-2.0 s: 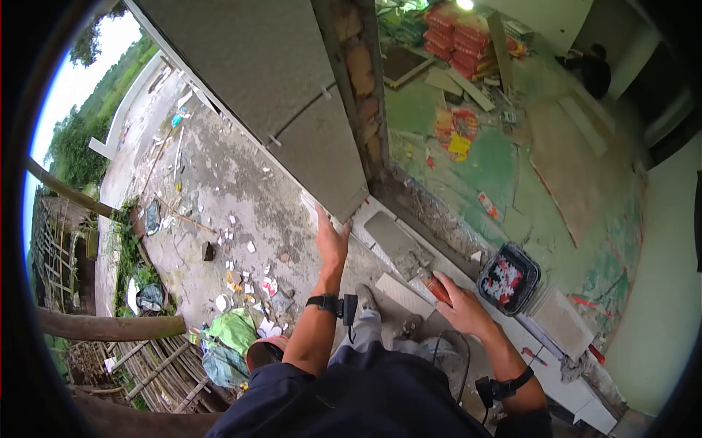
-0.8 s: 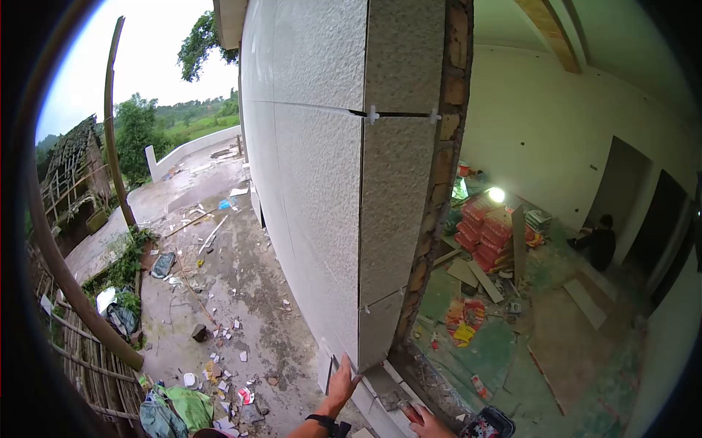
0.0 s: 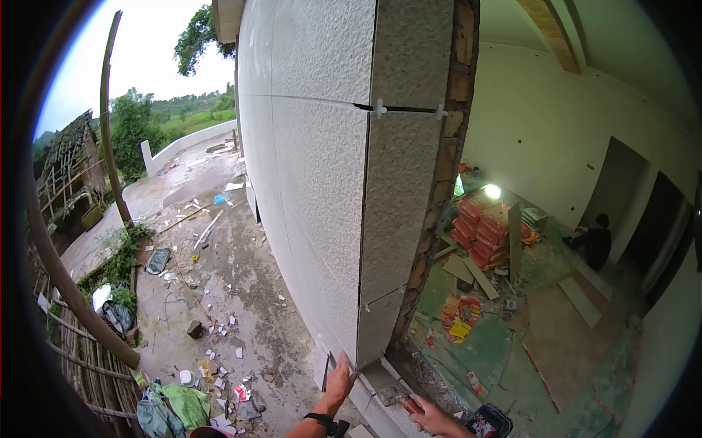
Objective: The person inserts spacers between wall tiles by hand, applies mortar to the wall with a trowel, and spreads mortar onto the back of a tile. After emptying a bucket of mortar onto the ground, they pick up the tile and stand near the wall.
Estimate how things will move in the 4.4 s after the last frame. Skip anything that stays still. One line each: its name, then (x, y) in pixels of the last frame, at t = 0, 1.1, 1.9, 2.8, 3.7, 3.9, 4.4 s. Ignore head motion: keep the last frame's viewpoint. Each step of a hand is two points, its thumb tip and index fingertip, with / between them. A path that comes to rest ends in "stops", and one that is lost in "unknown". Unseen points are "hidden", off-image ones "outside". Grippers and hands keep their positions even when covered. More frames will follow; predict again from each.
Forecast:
right hand: (412, 417)/(411, 396) (412, 412)/(411, 393) (411, 411)/(412, 393) (411, 415)/(412, 395) (411, 425)/(415, 405) stops

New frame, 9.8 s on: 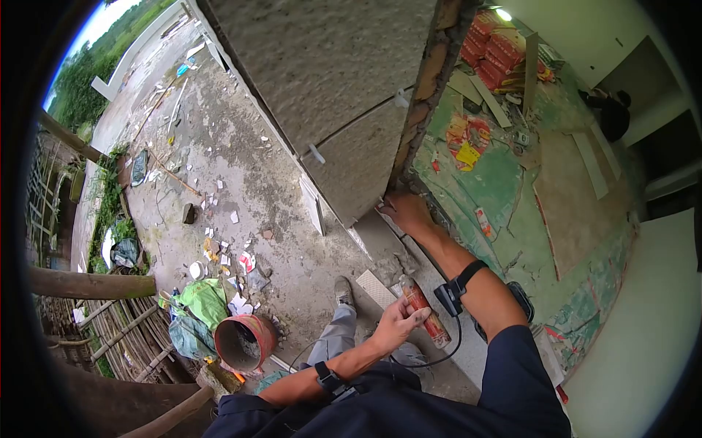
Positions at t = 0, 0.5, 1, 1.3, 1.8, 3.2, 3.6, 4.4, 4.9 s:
steel trowel with red handle: (399, 272) (398, 273) (399, 273) (399, 272) (414, 292) (610, 340) hidden (668, 298) (668, 291)
left hand: (427, 310)/(425, 306) (427, 313)/(425, 307) (428, 313)/(424, 306) (428, 312)/(424, 306) (444, 334)/(443, 327) unknown
right hand: (380, 210)/(390, 206) (381, 209)/(389, 204) (381, 209)/(390, 205) (381, 208)/(390, 206) (427, 273)/(439, 272) (561, 401)/(553, 382) unknown

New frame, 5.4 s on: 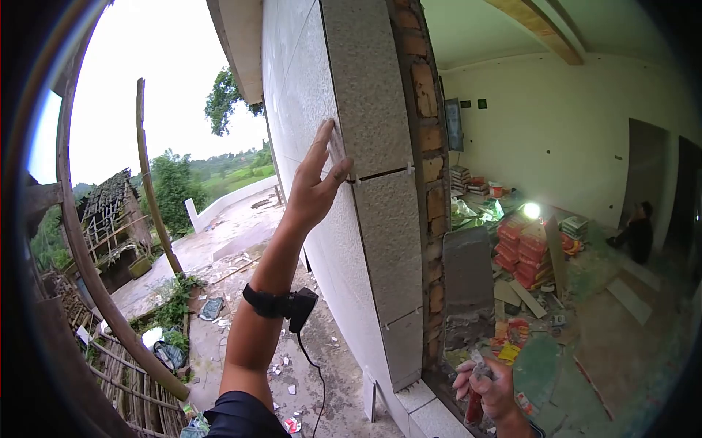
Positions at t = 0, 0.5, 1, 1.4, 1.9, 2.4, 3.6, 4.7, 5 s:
steel trowel with red handle: (471, 323) (478, 284) (495, 225) (476, 212) (438, 174) (431, 166) (422, 209) (439, 183) (439, 181)
right hand: (474, 375)/(463, 371) (480, 339)/(473, 335) (491, 278)/(502, 269) (501, 231)/(491, 236) (463, 180)/(449, 189) (452, 168)/(437, 178) (448, 226)/(450, 234) (468, 190)/(459, 202) (468, 185)/(464, 201)

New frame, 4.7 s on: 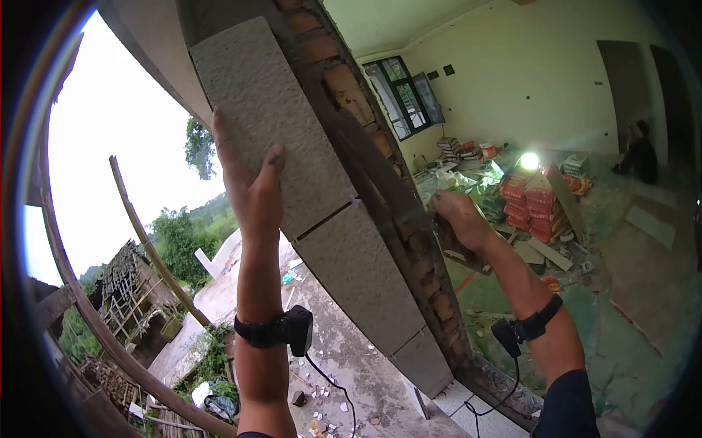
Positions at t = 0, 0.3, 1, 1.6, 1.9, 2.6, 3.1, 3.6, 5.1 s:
steel trowel with red handle: (399, 199) (399, 196) (360, 106) (341, 93) (329, 83) (336, 55) (343, 64) (325, 70) (357, 86)
right hand: (435, 199)/(430, 212) (434, 191)/(436, 209) (398, 110)/(393, 139) (371, 90)/(370, 123) (357, 83)/(358, 116) (365, 60)/(364, 90) (341, 58)/(362, 79) (328, 60)/(349, 82) (382, 79)/(392, 109)

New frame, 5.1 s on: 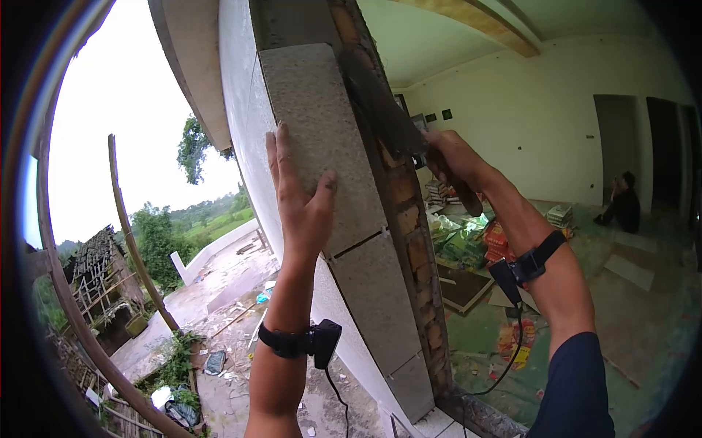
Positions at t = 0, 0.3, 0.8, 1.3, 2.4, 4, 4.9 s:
steel trowel with red handle: (401, 131) (413, 168) (430, 240) (436, 277) (551, 409) outside (402, 87)
left hand: (328, 175)/(284, 126) (328, 175)/(283, 126) (333, 177)/(288, 128) (335, 177)/(289, 127) (310, 317)/(297, 297) outside (325, 112)/(286, 62)
right hand: (425, 130)/(427, 157) (440, 169)/(441, 194) (454, 234)/(458, 256) (459, 270)/(466, 289) outside outside (410, 129)/(422, 127)

